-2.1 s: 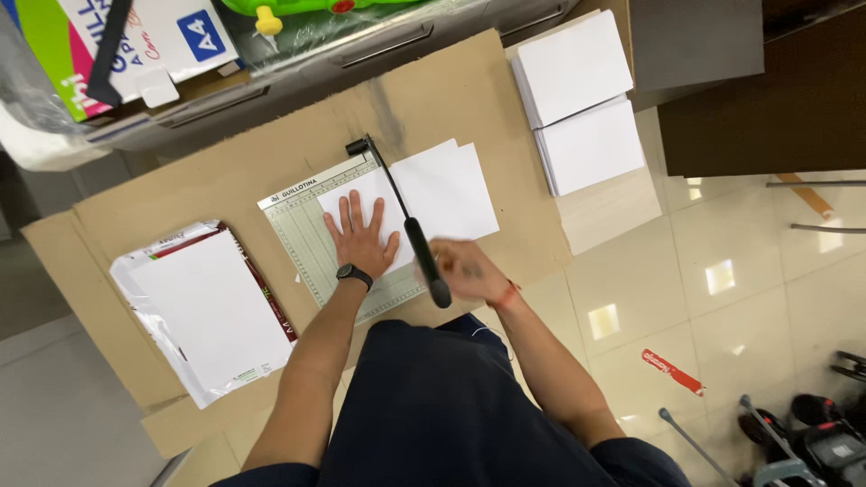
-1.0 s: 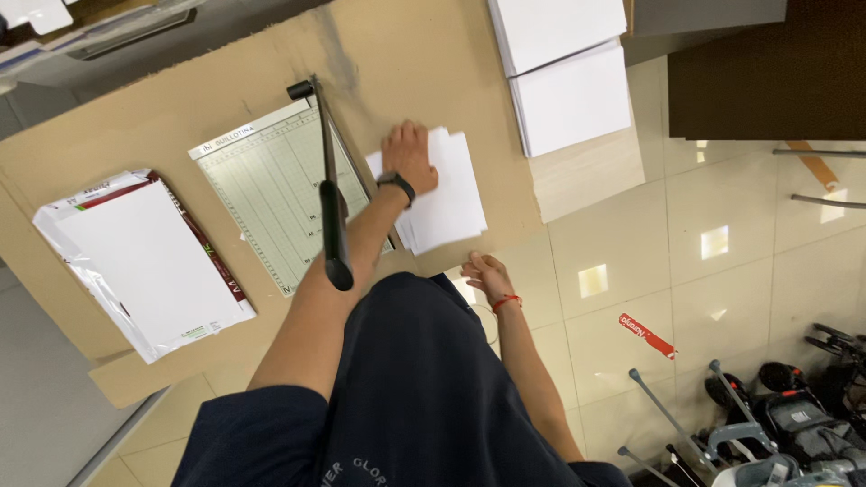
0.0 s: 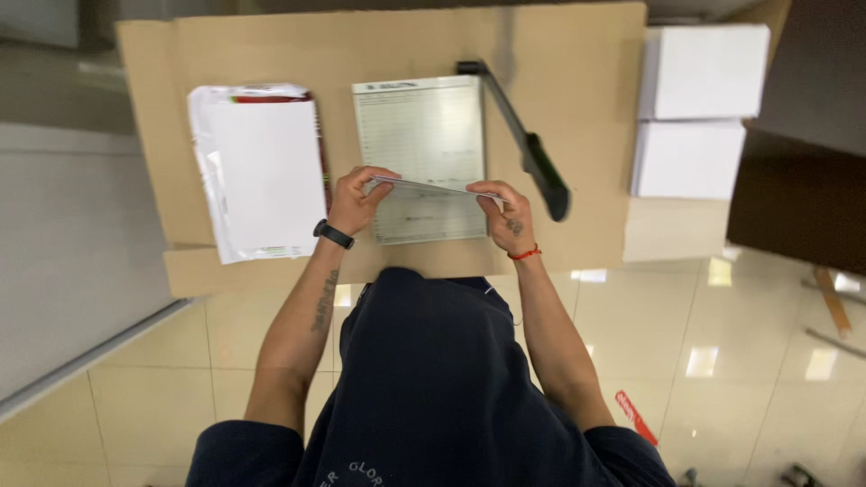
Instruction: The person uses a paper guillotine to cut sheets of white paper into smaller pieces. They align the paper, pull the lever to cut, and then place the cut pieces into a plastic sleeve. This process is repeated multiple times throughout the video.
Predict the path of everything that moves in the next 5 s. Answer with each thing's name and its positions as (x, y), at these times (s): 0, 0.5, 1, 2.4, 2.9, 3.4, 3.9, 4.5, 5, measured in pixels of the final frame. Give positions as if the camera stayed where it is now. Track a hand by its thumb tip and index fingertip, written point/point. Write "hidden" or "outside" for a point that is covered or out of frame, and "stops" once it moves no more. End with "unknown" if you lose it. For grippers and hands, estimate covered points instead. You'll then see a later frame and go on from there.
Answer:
batch of white paper sheets: (433, 187) (408, 170) (420, 174) (562, 183) stops
left hand: (393, 182)/(397, 174) (365, 175)/(370, 163) (373, 176)/(378, 173) (351, 262)/(351, 248) (277, 276)/(282, 269) (265, 253)/(272, 246) (269, 249)/(272, 241) stops
right hand: (475, 196)/(471, 187) (437, 172)/(443, 156) (454, 193)/(457, 184) (371, 255)/(378, 257) (308, 250)/(293, 228) (285, 249)/(275, 229) (278, 255)/(276, 223) stops

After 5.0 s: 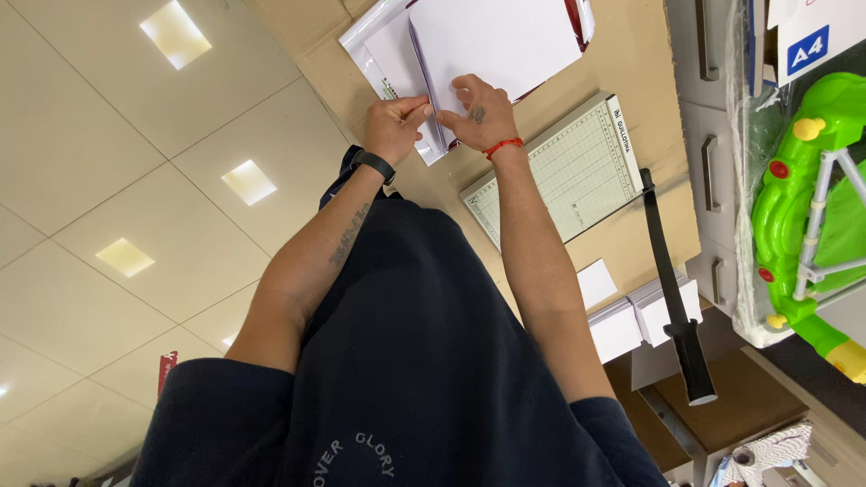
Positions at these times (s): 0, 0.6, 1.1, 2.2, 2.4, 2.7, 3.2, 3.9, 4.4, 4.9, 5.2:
batch of white paper sheets: (494, 51) (492, 50) (490, 49) (471, 43) (464, 44) (473, 88) (558, 230) (592, 236) stops
left hand: (432, 107)/(429, 97) (433, 107)/(430, 97) (432, 106)/(433, 98) (405, 85)/(404, 91) (399, 73)/(389, 84) (401, 113)/(402, 108) (547, 196)/(565, 170) (587, 224)/(610, 208) stops
right hand: (434, 116)/(451, 87) (439, 110)/(450, 89) (448, 109)/(451, 91) (432, 131)/(442, 102) (469, 134)/(477, 128) (500, 164)/(493, 159) (548, 274)/(544, 276) (574, 267)/(563, 277) stops

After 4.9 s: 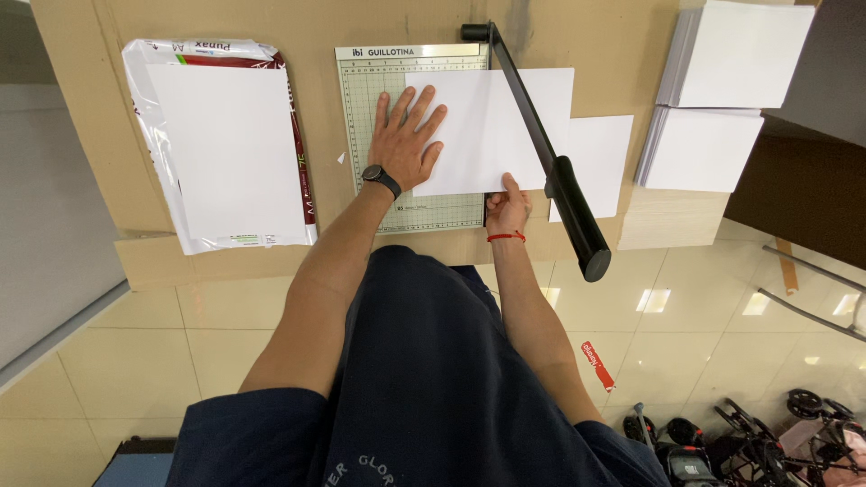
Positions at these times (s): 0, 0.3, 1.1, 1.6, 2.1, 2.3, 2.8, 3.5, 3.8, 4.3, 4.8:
black guillotine lever: (549, 160) (549, 160) (537, 156) (526, 182) (487, 154) (486, 152) (503, 165) (532, 113) stops
batch of white paper sheets: (487, 131) (486, 131) (485, 127) (475, 124) (486, 123) (485, 123) (485, 119) (485, 110) (517, 120) (501, 171) (518, 246)
left hand: (442, 144)/(445, 107) (447, 144)/(447, 106) (459, 145)/(464, 106) (446, 139)/(452, 98) (480, 150)/(480, 102) (478, 156)/(476, 103) (474, 153)/(476, 102) (481, 144)/(481, 91) (515, 130)/(534, 80) (499, 161)/(513, 115) (517, 229)/(534, 188)
right hand: (506, 172)/(512, 188) (505, 173)/(506, 185) (569, 189)/(561, 183) (501, 273)/(517, 220) (470, 254)/(472, 255) (473, 253)/(471, 253) (469, 260)/(481, 268) (477, 164)/(481, 160) (529, 165)/(526, 165) (512, 249)/(508, 262) (515, 268)/(519, 262)

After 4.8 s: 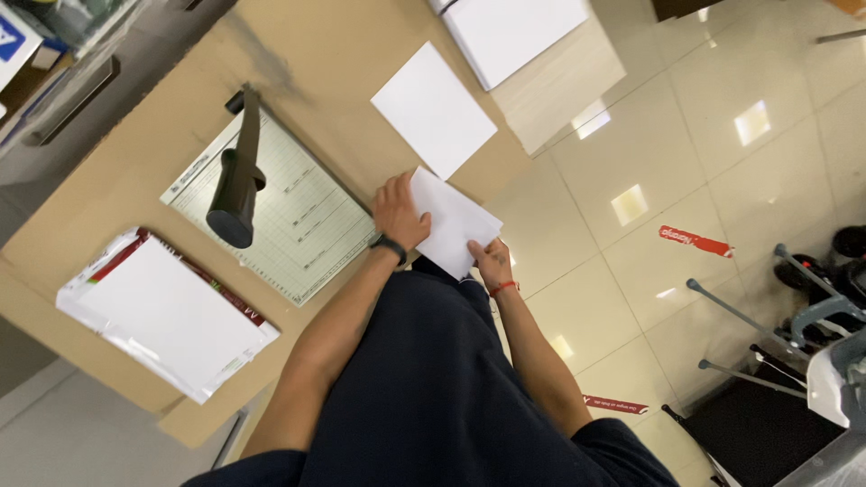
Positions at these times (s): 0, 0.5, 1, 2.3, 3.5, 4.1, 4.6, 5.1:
batch of white paper sheets: (451, 223) (431, 112) (426, 123) (246, 241) (400, 180) (508, 23) stops
left hand: (430, 214)/(412, 171) (374, 195)/(348, 167) (386, 108)/(373, 67) (226, 263)/(215, 251) (372, 200)/(373, 189) (486, 66)/(474, 65) (485, 46)/(454, 46) (473, 48)/(447, 48)
right hand: (470, 241)/(473, 231) (458, 142)/(464, 134) (468, 197)/(475, 202) (277, 222)/(263, 216) (442, 172)/(446, 155) (558, 0)/outside outside outside

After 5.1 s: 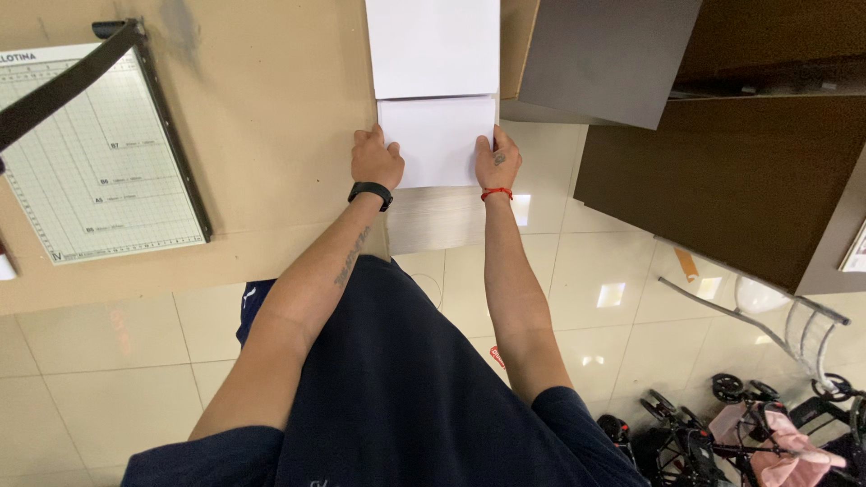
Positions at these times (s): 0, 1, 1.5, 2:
left hand: (394, 146)/(377, 128) (264, 247)/(266, 232) (70, 302)/(83, 290) outside
right hand: (481, 138)/(491, 126) (312, 244)/(308, 237) outside outside

